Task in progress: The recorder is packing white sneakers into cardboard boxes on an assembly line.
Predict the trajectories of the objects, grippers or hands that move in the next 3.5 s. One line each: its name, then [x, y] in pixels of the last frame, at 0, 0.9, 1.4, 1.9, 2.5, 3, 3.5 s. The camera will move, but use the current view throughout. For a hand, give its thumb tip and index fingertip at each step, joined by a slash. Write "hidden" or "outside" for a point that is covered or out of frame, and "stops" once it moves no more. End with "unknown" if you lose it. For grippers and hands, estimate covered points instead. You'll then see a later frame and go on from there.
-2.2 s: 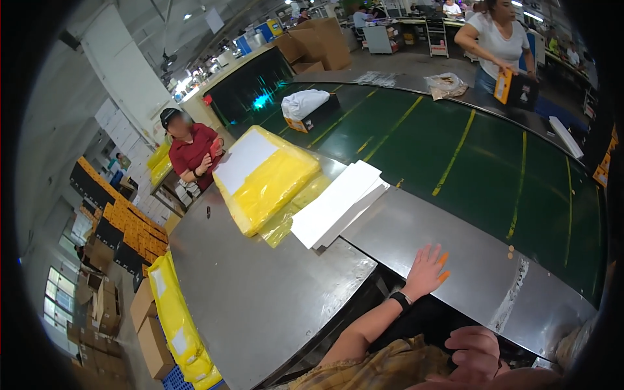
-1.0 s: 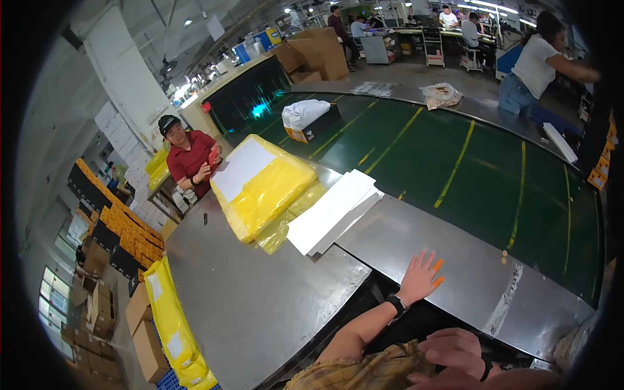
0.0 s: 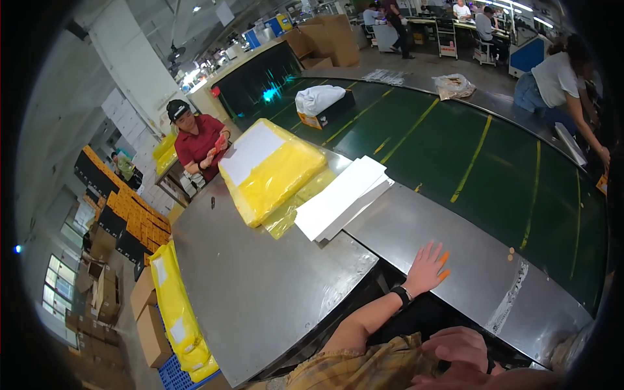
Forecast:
left hand: [443, 270]/[441, 253] [441, 271]/[439, 254] [441, 273]/[433, 266] [439, 273]/[430, 269] [441, 271]/[436, 259] [440, 272]/[431, 266] [441, 272]/[432, 266]
right hand: [415, 376]/[463, 376] [505, 312]/[511, 305] stops

